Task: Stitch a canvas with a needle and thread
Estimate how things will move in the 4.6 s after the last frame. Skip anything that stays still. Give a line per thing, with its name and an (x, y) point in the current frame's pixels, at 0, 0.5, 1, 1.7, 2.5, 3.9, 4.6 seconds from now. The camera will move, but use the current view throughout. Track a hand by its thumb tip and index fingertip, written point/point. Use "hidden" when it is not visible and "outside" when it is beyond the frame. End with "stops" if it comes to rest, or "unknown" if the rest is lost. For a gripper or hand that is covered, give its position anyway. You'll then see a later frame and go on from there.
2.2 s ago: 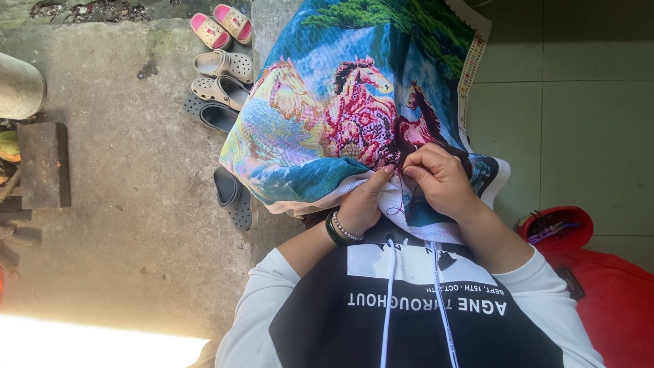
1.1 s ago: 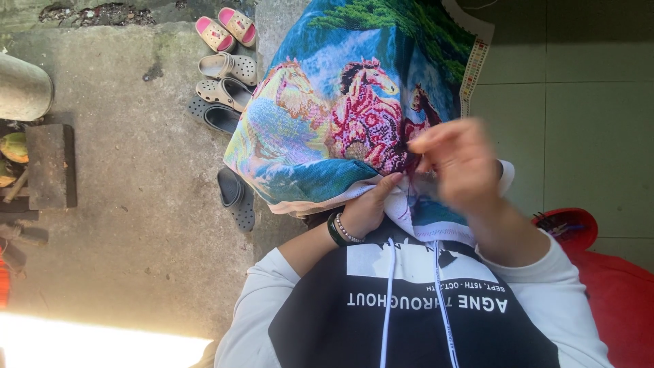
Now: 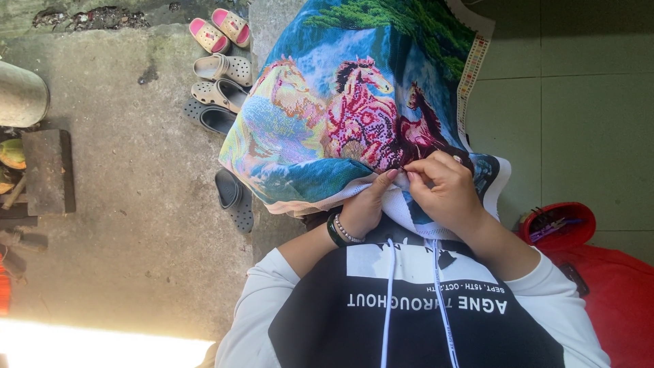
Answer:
needle with red thread: (403, 169) (403, 170) (399, 171) (392, 169) (443, 174) (399, 166) (395, 163)
left hand: (389, 181)/(377, 159) (386, 169)/(377, 162) (384, 154)/(386, 160) (387, 155)/(392, 163) (381, 161)/(370, 141) (379, 162)/(372, 153) (378, 160)/(374, 157)
right hand: (411, 170)/(405, 168) (411, 170)/(405, 169) (406, 166)/(402, 170) (396, 162)/(390, 165) (468, 197)/(456, 189) (405, 158)/(403, 159) (394, 151)/(393, 157)

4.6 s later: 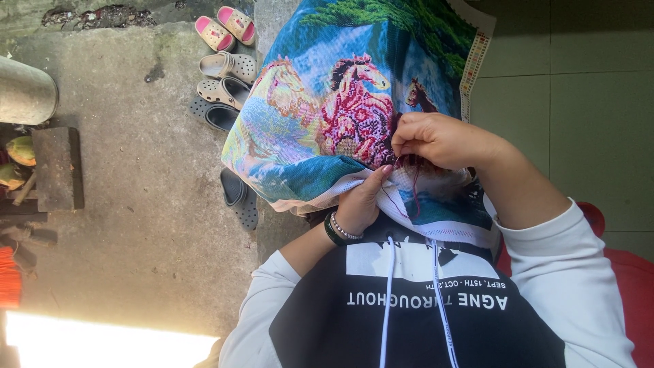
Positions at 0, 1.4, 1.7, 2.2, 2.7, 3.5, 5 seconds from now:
needle with red thread: (399, 162) (400, 164) (400, 165) (398, 174) (396, 169) (608, 97) (405, 167)
left hand: (382, 158)/(378, 155) (388, 156)/(387, 155) (388, 164)/(389, 164) (389, 165)/(389, 162) (385, 164)/(383, 156) (385, 158)/(381, 145) (392, 154)/(388, 155)
right hand: (398, 149)/(397, 155) (400, 152)/(398, 161) (397, 152)/(396, 161) (404, 169)/(394, 165) (404, 165)/(398, 162) outside/(638, 115) (412, 168)/(408, 166)

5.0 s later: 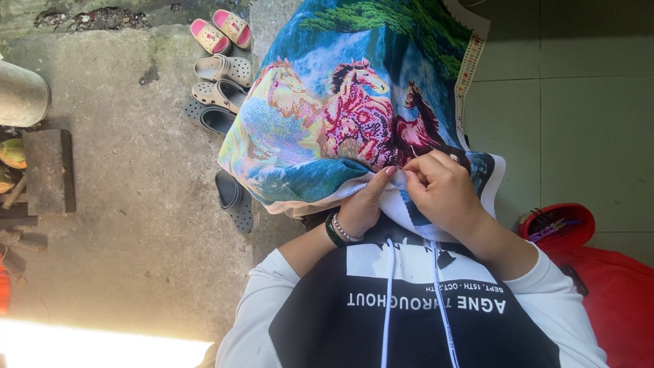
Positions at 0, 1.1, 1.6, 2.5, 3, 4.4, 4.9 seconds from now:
needle with red thread: (402, 169) (399, 168) (399, 168) (396, 172) (612, 127) (410, 169) (402, 169)
left hand: (389, 156)/(385, 157) (395, 150)/(390, 159) (390, 154)/(387, 161) (389, 185)/(381, 159) (380, 189)/(392, 159) (386, 188)/(378, 150) (388, 187)/(374, 149)
right hand: (409, 170)/(405, 168) (408, 164)/(401, 166) (408, 162)/(399, 166) (396, 165)/(391, 168) outside/(650, 144) (420, 168)/(413, 166) (410, 166)/(404, 167)

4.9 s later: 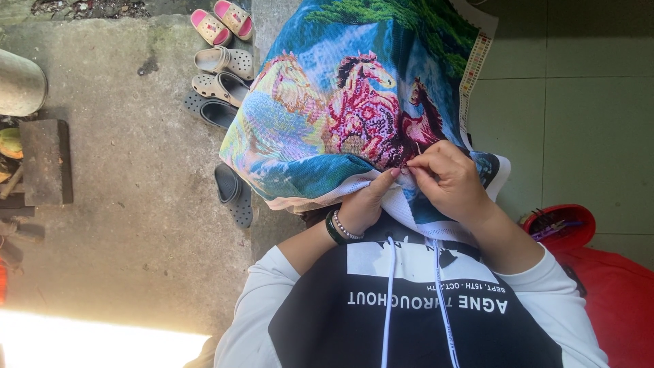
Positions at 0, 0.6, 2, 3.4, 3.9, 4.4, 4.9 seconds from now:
needle with red thread: (406, 167) (404, 165) (584, 145) (406, 169) (407, 171) (411, 170) (484, 144)
left hand: (391, 184)/(377, 146) (393, 181)/(374, 144) (390, 184)/(391, 153) (399, 191)/(394, 158) (404, 191)/(399, 162) (406, 191)/(403, 166) (397, 238)/(410, 227)
right hand: (415, 163)/(409, 164) (414, 158)/(408, 163) outside/(630, 178) (414, 168)/(408, 165) (415, 165)/(409, 168) (416, 166)/(415, 170) (528, 118)/(537, 117)

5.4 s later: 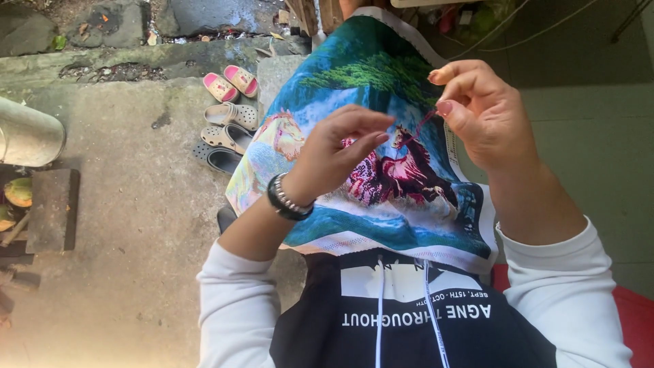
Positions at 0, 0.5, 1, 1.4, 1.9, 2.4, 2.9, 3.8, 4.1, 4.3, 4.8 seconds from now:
horse-print cross-stitch canvas: (370, 151) (370, 151) (370, 151) (370, 151) (370, 151) (370, 151) (370, 151) (374, 148) (378, 145) (385, 138) (381, 140)
needle with red thread: (430, 114) (420, 94) (429, 82) (417, 81) (414, 86) (399, 87) (413, 80) (396, 136) (398, 149) (399, 129) (392, 116)
left hand: (384, 137)/(392, 123) (407, 108)/(413, 95) (402, 94)/(403, 93) (418, 100)/(419, 93) (401, 97)/(411, 83) (398, 88)/(407, 86) (405, 83)/(407, 86) (346, 25)/(382, 46) (338, 58)/(352, 77) (296, 99)/(350, 89) (209, 92)/(295, 88)
right hand: (440, 104)/(442, 105) (428, 76)/(429, 79) (428, 53)/(440, 47) (410, 56)/(427, 40) (409, 64)/(414, 57) (409, 69)/(403, 64) (416, 75)/(414, 75) (388, 173)/(394, 179) (401, 161)/(402, 164) (410, 138)/(415, 139) (421, 115)/(425, 112)

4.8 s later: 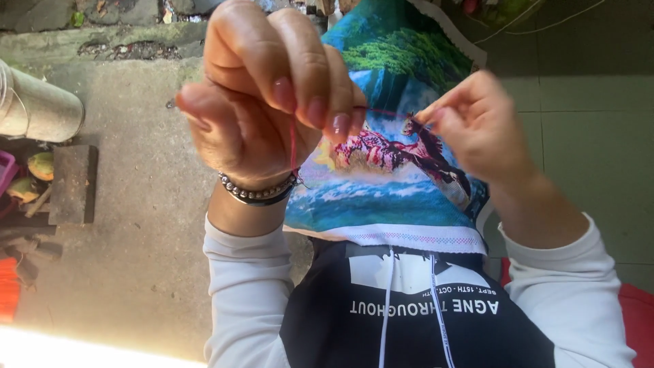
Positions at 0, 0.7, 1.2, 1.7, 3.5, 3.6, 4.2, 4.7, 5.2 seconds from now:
horse-print cross-stitch canvas: (384, 137) (384, 137) (384, 137) (384, 137) (381, 132) (382, 132) (373, 130) stops
needle with red thread: (396, 114) (451, 23) (428, 33) (444, 54) (650, 83) (616, 90) (432, 184) stops
left hand: (183, 102)/(282, 94) (447, 48)/(454, 4) (384, 57)/(391, 59) (359, 131)/(366, 132) (434, 158)/(443, 168) (431, 161)/(436, 170) (420, 164)/(423, 170) (423, 166)/(422, 165) (417, 167)/(416, 160)

